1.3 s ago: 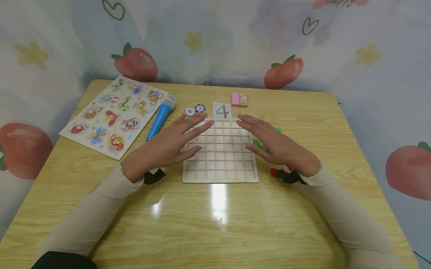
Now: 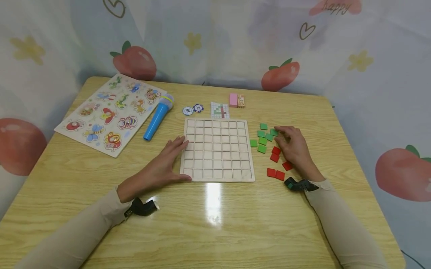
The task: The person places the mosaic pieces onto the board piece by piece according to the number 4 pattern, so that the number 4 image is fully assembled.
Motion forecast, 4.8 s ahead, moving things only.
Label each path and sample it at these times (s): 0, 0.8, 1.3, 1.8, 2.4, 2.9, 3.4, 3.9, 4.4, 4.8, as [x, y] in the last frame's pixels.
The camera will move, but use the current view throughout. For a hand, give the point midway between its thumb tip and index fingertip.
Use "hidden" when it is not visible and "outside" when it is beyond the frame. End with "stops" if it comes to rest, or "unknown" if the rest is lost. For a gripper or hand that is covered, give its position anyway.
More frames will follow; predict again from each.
green square mosaic tile: [273, 132] [274, 135] [268, 129] [238, 123] [225, 124] stops
right hand: [278, 133] [277, 135] [270, 130] [240, 125] [226, 125] [232, 124] [273, 136] [272, 142] stops

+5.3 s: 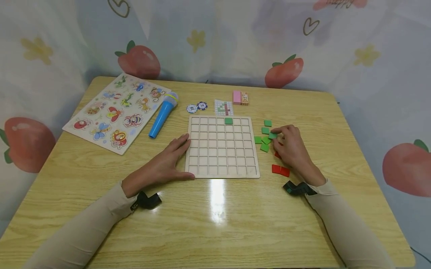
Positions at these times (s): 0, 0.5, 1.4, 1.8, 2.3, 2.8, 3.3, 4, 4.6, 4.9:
green square mosaic tile: [272, 136] [254, 133] [221, 128] stops
lime green square mosaic tile: [258, 140] [258, 140] [258, 140] [258, 140] [258, 140] [258, 139] [258, 139] [260, 137] [240, 134] [226, 134]
right hand: [276, 136] [257, 133] [221, 128] [222, 128] [260, 132] [260, 140] [260, 139] [261, 138] [241, 135] [226, 136]

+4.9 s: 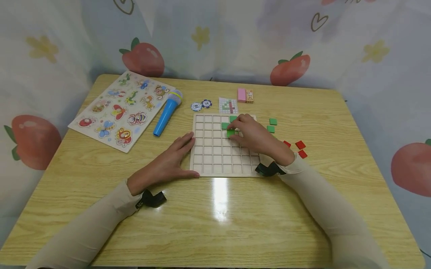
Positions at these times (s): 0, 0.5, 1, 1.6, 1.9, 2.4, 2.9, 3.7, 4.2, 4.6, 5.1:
lime green square mosaic tile: [230, 133] [218, 133] stops
lime green square mosaic tile: [270, 145] [270, 145] [270, 145] [270, 145] [270, 145] [270, 146] [270, 145] [266, 142] [243, 138] [226, 138] [212, 140]
right hand: [231, 135] [218, 136] [217, 135] [270, 132] [276, 144] [273, 147] [273, 147] [268, 143] [245, 141] [227, 140] [213, 141]

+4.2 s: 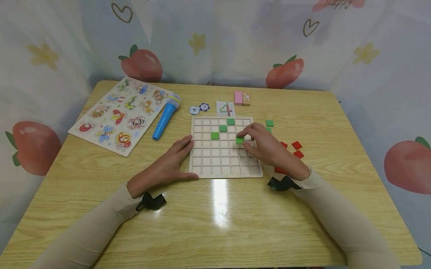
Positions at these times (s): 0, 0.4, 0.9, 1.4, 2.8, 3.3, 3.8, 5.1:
lime green square mosaic tile: [240, 140] [223, 140] [210, 142] [206, 144] stops
green square mosaic tile: [269, 129] [269, 129] [269, 129] [269, 129] [269, 129] [269, 129] [267, 130] [254, 129]
right hand: [242, 142] [225, 142] [211, 143] [207, 145] [277, 120] [274, 129] [272, 130] [259, 130]

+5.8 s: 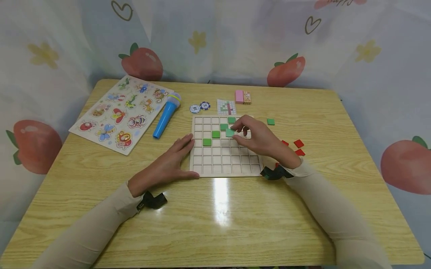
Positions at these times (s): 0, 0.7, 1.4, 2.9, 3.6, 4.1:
green square mosaic tile: [230, 132] [210, 148] stops
right hand: [234, 135] [213, 149] [210, 155] [277, 135] [273, 139] [267, 138]

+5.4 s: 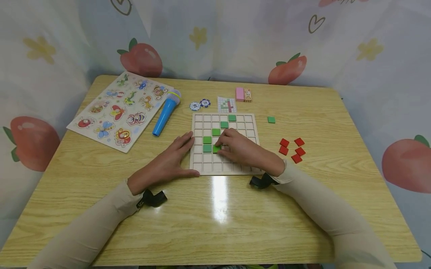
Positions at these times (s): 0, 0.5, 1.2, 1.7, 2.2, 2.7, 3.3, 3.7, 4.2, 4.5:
green square mosaic tile: [271, 120] [271, 120] [271, 120] [271, 120] [271, 120] [271, 121] [272, 121] [267, 124] [253, 133] [243, 141]
right hand: [218, 150] [218, 151] [245, 126] [272, 116] [276, 118] [274, 120] [275, 121] [270, 123] [256, 134] [246, 143]

